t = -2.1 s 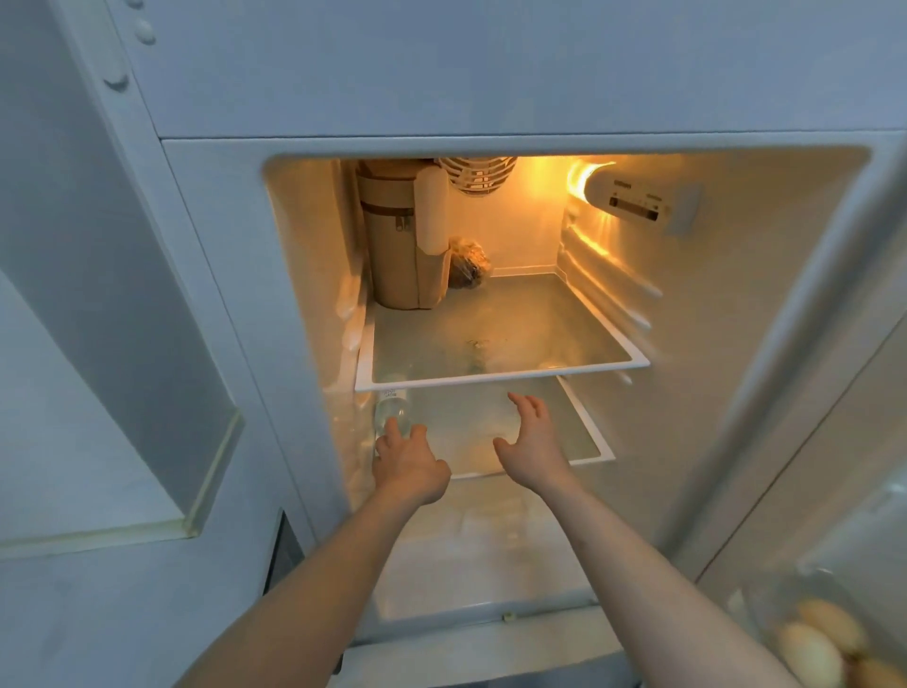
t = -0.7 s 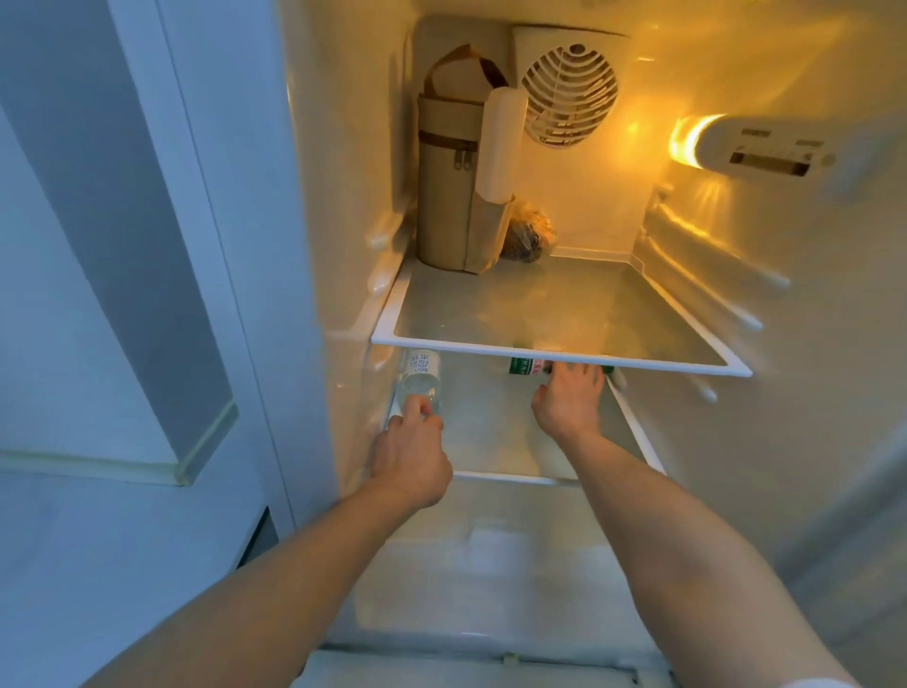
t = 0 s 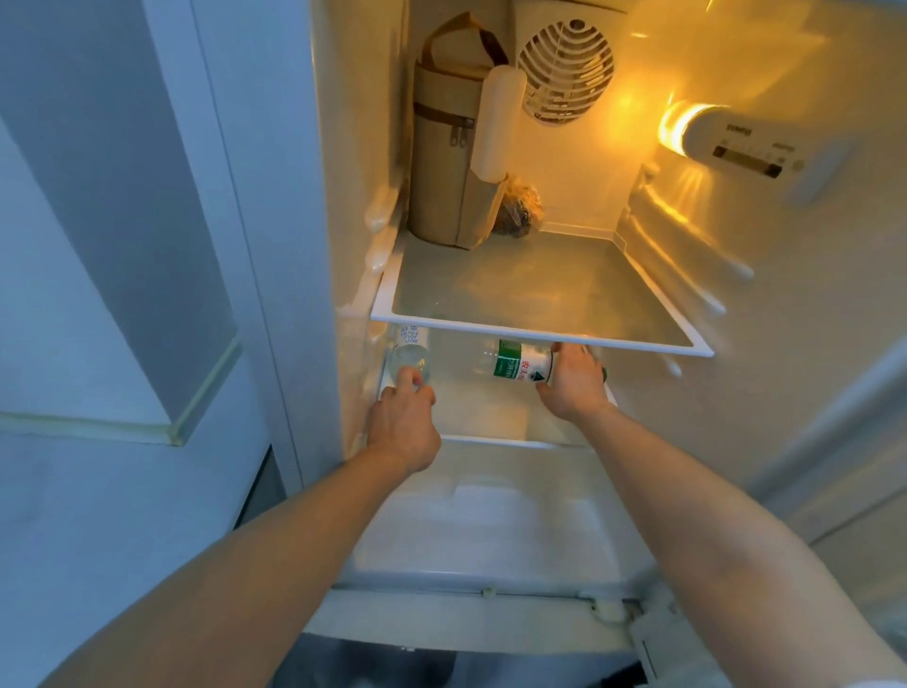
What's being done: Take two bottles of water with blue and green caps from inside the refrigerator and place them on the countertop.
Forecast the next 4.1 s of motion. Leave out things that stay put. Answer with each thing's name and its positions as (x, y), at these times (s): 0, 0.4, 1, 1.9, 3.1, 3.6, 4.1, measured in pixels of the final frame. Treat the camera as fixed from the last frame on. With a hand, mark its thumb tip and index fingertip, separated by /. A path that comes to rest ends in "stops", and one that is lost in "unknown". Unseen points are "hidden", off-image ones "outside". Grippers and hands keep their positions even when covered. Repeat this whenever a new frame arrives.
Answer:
clear water bottle with light blue cap: (411, 356) (415, 369) (428, 389) (339, 584) hidden hidden hidden
water bottle with green cap and green label: (534, 363) (528, 388) (505, 421) (450, 496) hidden hidden hidden
left hand: (422, 421)/(429, 396) (423, 447)/(442, 417) (433, 430)/(450, 422) (349, 532)/(351, 502) unknown
right hand: (542, 383)/(554, 356) (527, 421)/(553, 395) (502, 455)/(530, 421) (421, 458)/(428, 443) unknown

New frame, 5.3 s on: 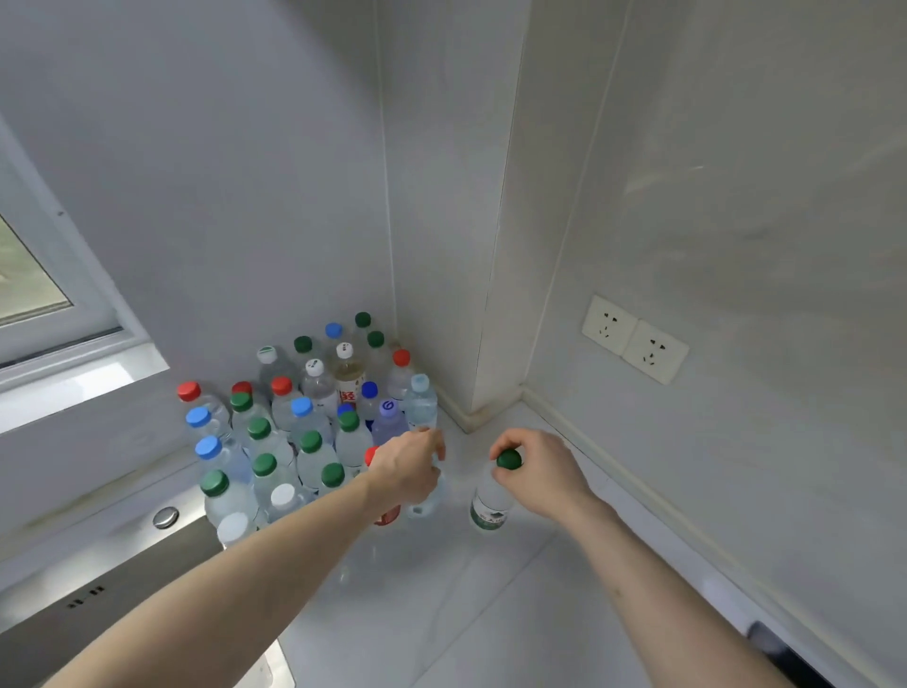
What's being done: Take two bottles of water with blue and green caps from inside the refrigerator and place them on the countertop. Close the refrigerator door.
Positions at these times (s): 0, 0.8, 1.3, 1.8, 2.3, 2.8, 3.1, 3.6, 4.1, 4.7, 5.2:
clear water bottle with light blue cap: (424, 495) (410, 468) (406, 456) (397, 458) (397, 458) hidden hidden hidden hidden hidden hidden
water bottle with green cap and green label: (495, 495) (441, 442) (437, 437) (429, 437) (429, 437) hidden hidden hidden hidden hidden hidden
left hand: (434, 464)/(442, 454) (407, 434)/(420, 418) (395, 425)/(412, 414) (393, 433)/(418, 412) (545, 552)/(585, 538) unknown
right hand: (501, 470)/(493, 464) (443, 418)/(440, 404) (443, 412)/(437, 399) (468, 463)/(460, 420) (638, 667)/(654, 594) unknown

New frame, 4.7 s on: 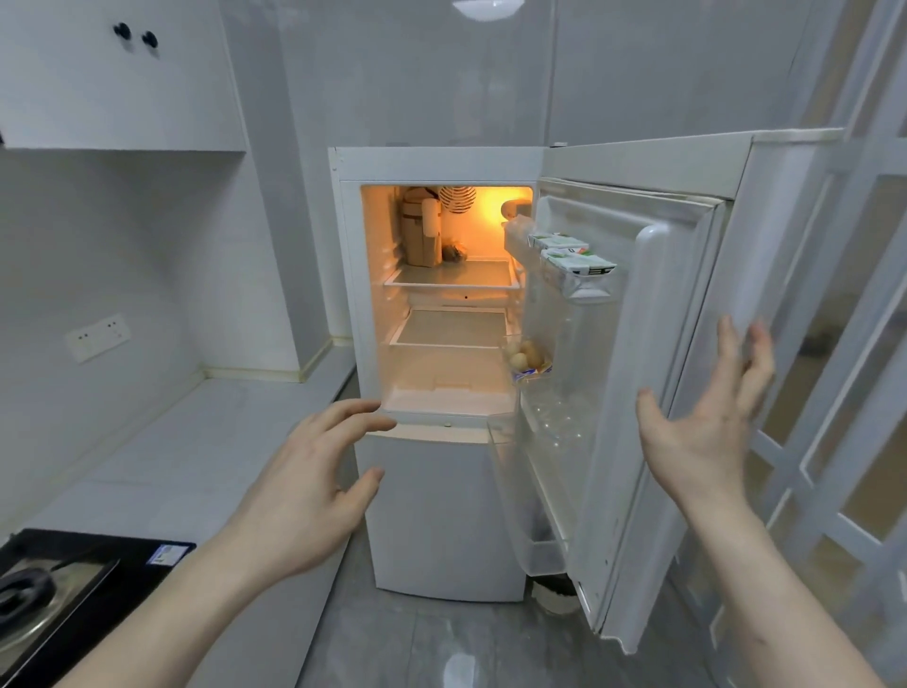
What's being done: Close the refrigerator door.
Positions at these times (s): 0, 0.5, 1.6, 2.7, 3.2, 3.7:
white refrigerator door: (638, 376) (570, 380) (432, 314) (456, 287) stops
left hand: (376, 467)/(395, 425) (399, 485)/(413, 445) (318, 345)/(315, 341) (330, 291)/(326, 292) (343, 304)/(333, 260) (348, 313)/(342, 264)
right hand: (650, 394)/(723, 324) (584, 403)/(636, 334) (412, 321)/(420, 281) (435, 299)/(437, 257) (431, 303)/(437, 255) (426, 305)/(438, 258)

